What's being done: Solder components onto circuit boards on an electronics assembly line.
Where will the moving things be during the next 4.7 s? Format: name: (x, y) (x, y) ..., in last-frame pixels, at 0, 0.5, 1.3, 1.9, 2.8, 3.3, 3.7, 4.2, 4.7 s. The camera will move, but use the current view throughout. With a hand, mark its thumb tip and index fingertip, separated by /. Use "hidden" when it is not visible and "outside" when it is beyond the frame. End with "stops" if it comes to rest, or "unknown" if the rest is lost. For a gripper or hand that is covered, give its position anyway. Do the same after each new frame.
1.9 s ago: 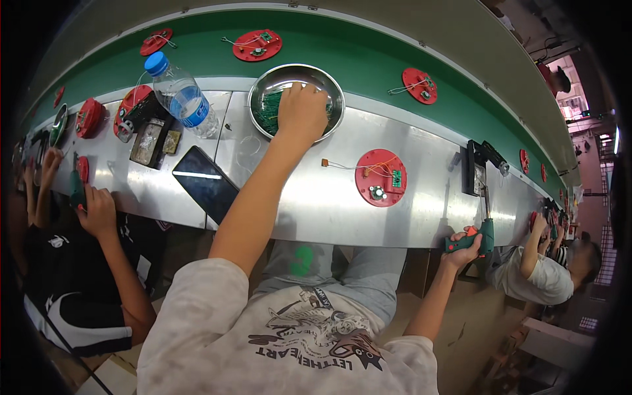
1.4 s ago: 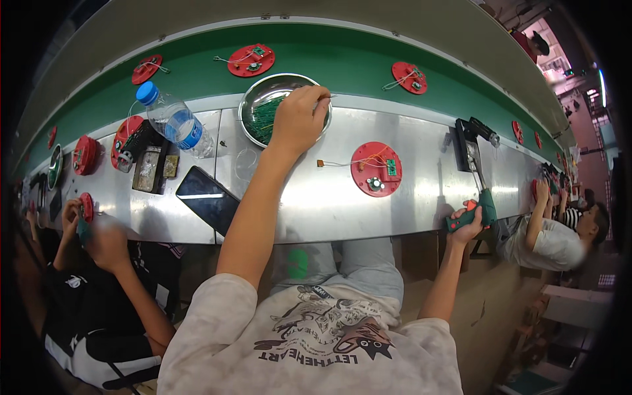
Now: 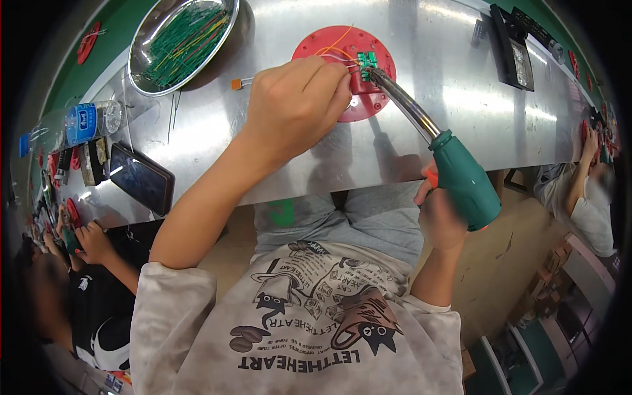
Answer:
green soldering gun: (463, 179) (478, 179) (473, 183) (459, 179) (506, 171) (515, 148) (515, 153) (514, 166) (512, 162)
red disc with circuit board: (345, 73) (345, 73) (345, 73) (345, 73) (345, 73) (345, 73) (378, 78) outside outside
left hand: (342, 80)/(337, 79) (341, 82)/(330, 90) (351, 80)/(338, 82) (351, 80)/(346, 73) (346, 86)/(337, 87) (351, 81)/(343, 80) (348, 96)/(346, 44) outside outside
right hand: (432, 193)/(432, 160) (447, 190)/(442, 162) (445, 192)/(446, 159) (429, 190)/(433, 159) (488, 176)/(491, 144) (508, 150)/(491, 134) (505, 151)/(493, 137) (505, 161)/(495, 143) (505, 158)/(494, 139)

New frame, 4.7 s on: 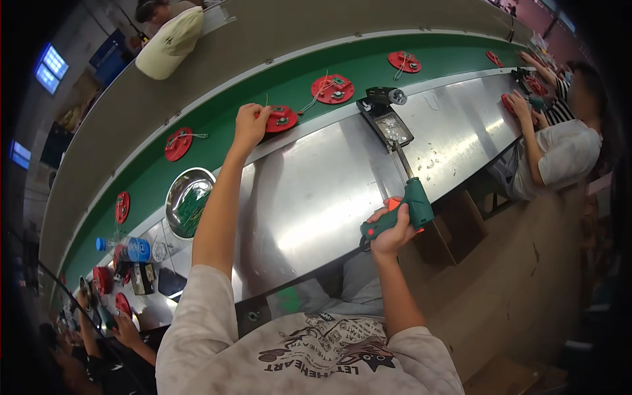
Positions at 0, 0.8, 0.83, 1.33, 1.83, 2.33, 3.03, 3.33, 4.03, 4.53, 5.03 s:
green soldering gun: (417, 201) (423, 195) (423, 195) (418, 194) (382, 233) (370, 243) (379, 239) (376, 240) (369, 243) (388, 227) (410, 178)
red disc with circuit board: (278, 119) (283, 224) (283, 224) (283, 224) (283, 224) (283, 224) (283, 224) (283, 224) (283, 224) (283, 224) (277, 222)
left hand: (270, 109)/(265, 117) (242, 205)/(239, 197) (232, 199)/(230, 193) (208, 185)/(205, 182) (272, 226)/(268, 221) (283, 228)/(282, 226) (284, 228)/(282, 228) (285, 227)/(284, 223) (286, 228)/(285, 223) (287, 229)/(286, 224) (292, 224)/(287, 200)
right hand: (406, 204)/(395, 198) (414, 197)/(397, 196) (415, 197)/(397, 196) (411, 197)/(394, 196) (369, 248)/(364, 226) (358, 261)/(354, 242) (365, 257)/(361, 237) (363, 257)/(358, 234) (357, 259)/(353, 238) (375, 242)/(370, 223) (405, 184)/(391, 187)

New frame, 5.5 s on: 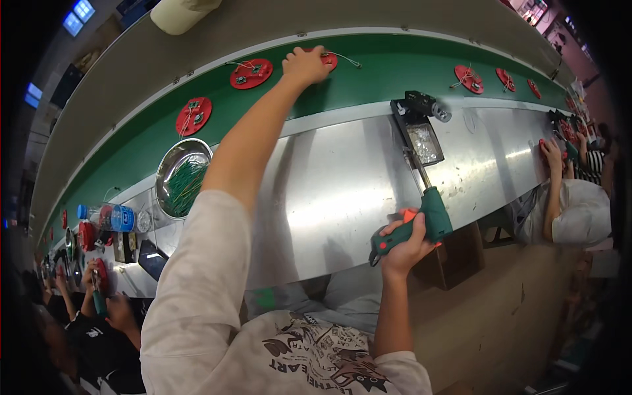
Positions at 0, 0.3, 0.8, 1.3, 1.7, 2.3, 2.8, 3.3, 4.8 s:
green soldering gun: (434, 212) (437, 214) (448, 223) (442, 218) (446, 214) (443, 214) (442, 211) (395, 233) (374, 228)
red disc with circuit board: (322, 61) (329, 68) (381, 177) stops
red disc with circuit board: (194, 116) (194, 116) (194, 116) (219, 100) (279, 216) (268, 213) stops
thin green wire: hidden hidden hidden hidden hidden hidden (202, 162) (250, 214) (267, 211)
left hand: (329, 66)/(318, 51) (337, 77)/(322, 73) (255, 92)/(242, 79) (218, 85)/(222, 91) (277, 196)/(268, 203) (208, 172)/(209, 164) (199, 167)/(197, 162) (241, 218)/(242, 211) (264, 218)/(262, 217)
right hand: (424, 214)/(413, 210) (427, 215)/(414, 211) (436, 220)/(422, 212) (432, 217)/(417, 210) (433, 212)/(420, 207) (432, 214)/(418, 209) (431, 214)/(419, 209) (378, 248)/(376, 220) (360, 247)/(355, 222)

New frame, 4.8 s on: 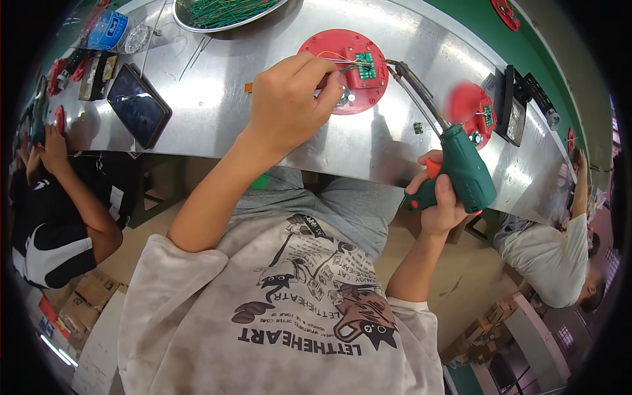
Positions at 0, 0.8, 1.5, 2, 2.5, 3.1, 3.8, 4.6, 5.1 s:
green soldering gun: (466, 167) (453, 169) (448, 166) (451, 163) (469, 169) (506, 177) (502, 179) (517, 219) (510, 195)
red disc with circuit board: (471, 116) (471, 116) (471, 116) (471, 116) (471, 116) (471, 116) (471, 116) (471, 116) (445, 104)
red disc with circuit board: (343, 71) (343, 71) (343, 71) (343, 71) (343, 71) (343, 71) (343, 71) outside (520, 28)
left hand: (335, 75)/(333, 72) (333, 79)/(335, 73) (330, 75)/(331, 72) (333, 76)/(332, 71) (333, 75)/(332, 71) (333, 75)/(332, 72) (307, 51)/(305, 48) outside (459, 101)/(456, 96)
right hand: (441, 176)/(445, 145) (426, 179)/(433, 144) (420, 180)/(425, 145) (425, 176)/(428, 144) (444, 177)/(445, 144) (499, 183)/(481, 157) (495, 182)/(481, 160) (512, 212)/(505, 190) (503, 190)/(496, 177)

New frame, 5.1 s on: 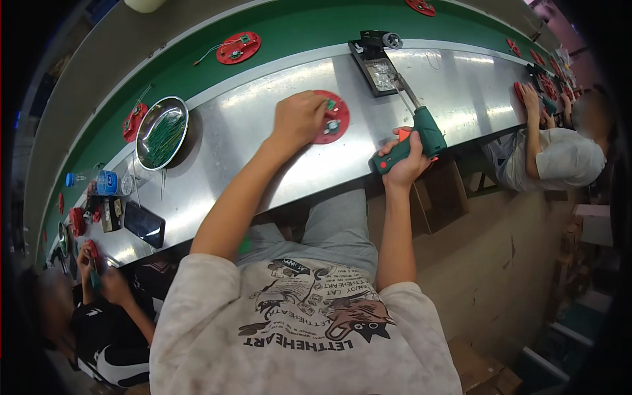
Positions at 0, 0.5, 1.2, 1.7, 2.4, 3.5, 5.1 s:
green soldering gun: (428, 131) (378, 166) (326, 177) (327, 173) (359, 143) (344, 153) (358, 159)
red disc with circuit board: (323, 117) (243, 162) stops
left hand: (327, 106)/(325, 105) (225, 165)/(224, 162) (233, 170)/(231, 168) (233, 172)/(233, 169) (235, 172)/(234, 169) (232, 177)/(231, 174) (236, 169)/(234, 167)
right hand: (416, 133)/(404, 129) (362, 179)/(357, 157) (314, 198)/(308, 175) (315, 196)/(308, 173) (354, 155)/(337, 155) (334, 170)/(325, 151) (344, 173)/(342, 153)

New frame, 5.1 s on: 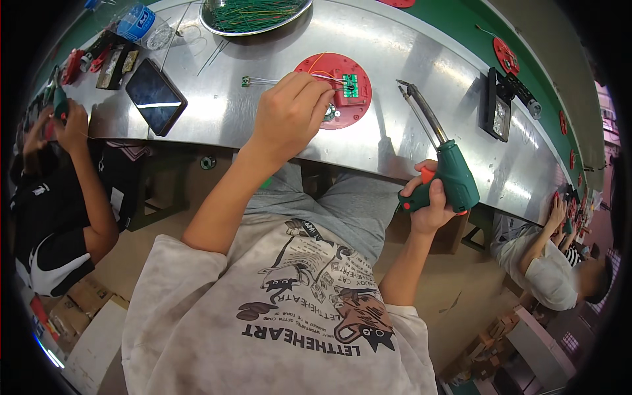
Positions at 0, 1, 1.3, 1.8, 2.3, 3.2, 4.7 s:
green soldering gun: (456, 176) (483, 172) (490, 175) (488, 185) (494, 183) (496, 185) (435, 152)
red disc with circuit board: (333, 91) (348, 91) (397, 35) outside stops
red disc with circuit board: (397, 2) (397, 2) (397, 2) (426, 18) (329, 81) stops
left hand: (329, 95)/(328, 90) (341, 99)/(339, 52) (377, 33)/(373, 6) (440, 16)/(446, 14) (343, 71)/(354, 46) (293, 1)/(294, 2) (335, 80)/(334, 74)
right hand: (439, 179)/(440, 156) (468, 173)/(469, 153) (478, 173)/(471, 157) (480, 181)/(472, 166) (486, 180)/(473, 165) (491, 181)/(476, 166) (411, 166)/(413, 138)

